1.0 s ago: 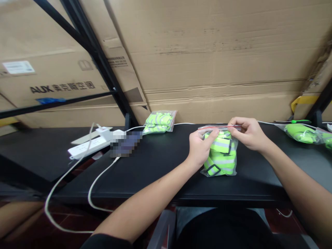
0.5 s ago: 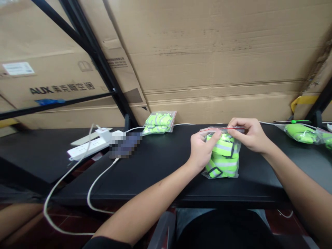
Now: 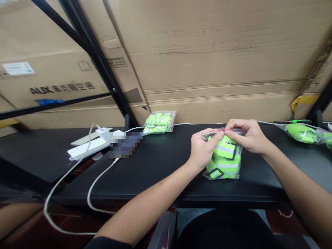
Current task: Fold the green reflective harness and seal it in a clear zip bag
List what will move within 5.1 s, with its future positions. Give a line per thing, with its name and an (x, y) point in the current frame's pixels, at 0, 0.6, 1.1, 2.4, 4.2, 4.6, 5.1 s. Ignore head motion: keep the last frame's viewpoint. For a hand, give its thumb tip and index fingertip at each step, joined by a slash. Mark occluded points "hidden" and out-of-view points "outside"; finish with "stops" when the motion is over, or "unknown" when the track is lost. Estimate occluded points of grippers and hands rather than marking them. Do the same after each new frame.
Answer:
clear zip bag with folded green reflective harness: (224, 155) (226, 153) (227, 154) (224, 158) (297, 124) stops
clear zip bag with rolled green reflective harness: (160, 120) (160, 120) (160, 120) (160, 120) (160, 120) (160, 120) (209, 134)
left hand: (225, 133)/(224, 132) (209, 129)/(209, 132) (212, 128)/(210, 130) (226, 136)/(222, 136) (192, 126)/(191, 126) (170, 123)/(169, 122) (207, 137)/(209, 136)
right hand: (226, 133)/(227, 135) (229, 131)/(231, 135) (230, 131)/(232, 134) (225, 136)/(227, 139) (296, 118)/(304, 118) (289, 111)/(287, 110) (217, 141)/(217, 139)

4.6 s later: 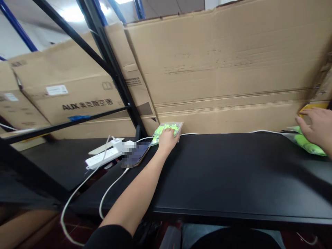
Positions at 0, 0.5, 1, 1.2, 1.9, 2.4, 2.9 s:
clear zip bag with rolled green reflective harness: (168, 131) (214, 145) (210, 145) (214, 145) (215, 147) (216, 148) (219, 147)
left hand: (177, 133)/(176, 132) (213, 146)/(215, 146) (213, 147)/(214, 147) (221, 151)/(217, 156) (225, 156)/(222, 166) (220, 153)/(219, 163) (215, 148)/(213, 141)
right hand: (296, 119)/(294, 118) (223, 151)/(223, 149) (226, 151)/(228, 155) (226, 154)/(229, 160) (222, 162)/(224, 166) (233, 138)/(238, 144) (237, 135)/(241, 141)

